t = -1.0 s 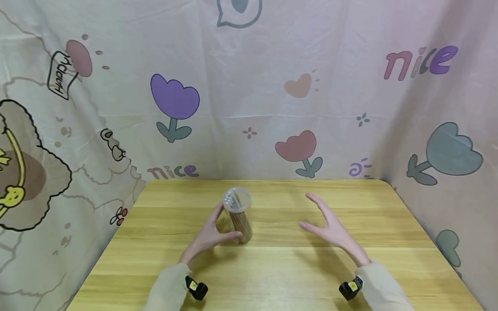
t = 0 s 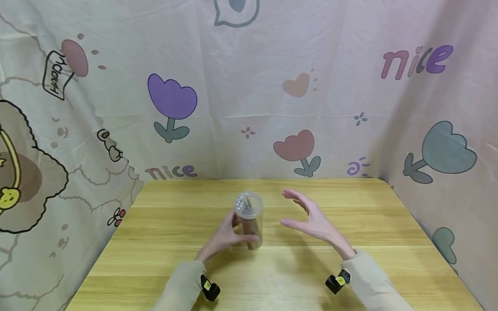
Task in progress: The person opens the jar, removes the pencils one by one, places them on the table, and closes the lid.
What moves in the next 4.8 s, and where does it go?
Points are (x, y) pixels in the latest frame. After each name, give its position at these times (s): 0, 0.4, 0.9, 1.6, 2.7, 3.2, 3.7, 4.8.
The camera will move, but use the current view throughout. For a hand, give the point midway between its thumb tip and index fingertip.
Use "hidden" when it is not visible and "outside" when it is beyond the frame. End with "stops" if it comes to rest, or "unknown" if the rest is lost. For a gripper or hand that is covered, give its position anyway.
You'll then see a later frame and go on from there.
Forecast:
clear plastic pencil jar: (251, 225) (258, 228) (264, 231) (268, 232) stops
round clear plastic lid: (249, 205) (256, 207) (264, 210) (268, 212) stops
left hand: (245, 221) (252, 224) (258, 226) stops
right hand: (276, 208) (267, 208) (262, 211) stops

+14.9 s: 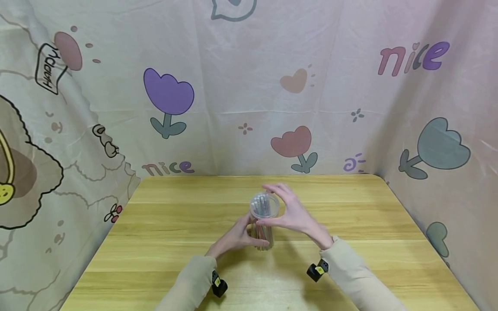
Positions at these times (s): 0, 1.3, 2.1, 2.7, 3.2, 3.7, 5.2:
round clear plastic lid: (265, 205) (286, 194) (293, 227) (291, 245) (290, 251) stops
right hand: (253, 206) (280, 192) (288, 226) (285, 244) (281, 252) (280, 253) (278, 197)

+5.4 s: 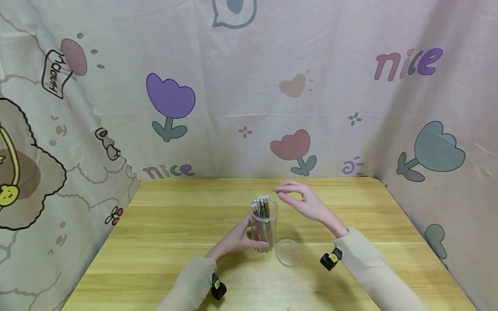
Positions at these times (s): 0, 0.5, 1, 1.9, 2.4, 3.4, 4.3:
yellow pencil: hidden hidden hidden (269, 217) (271, 215) (277, 199) (305, 179)
right hand: (270, 196) (262, 199) (258, 201) (262, 207) (262, 201) (280, 181) (321, 153)

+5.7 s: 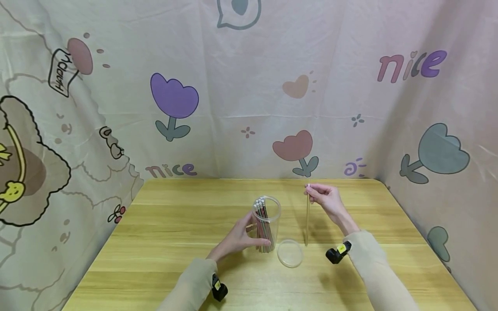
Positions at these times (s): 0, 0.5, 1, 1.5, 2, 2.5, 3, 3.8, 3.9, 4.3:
yellow pencil: (307, 215) (306, 222) (306, 225) stops
right hand: (302, 189) (296, 196) (295, 201) (295, 204) (294, 205) (294, 206) (293, 206) (296, 200) (295, 196) (282, 189)

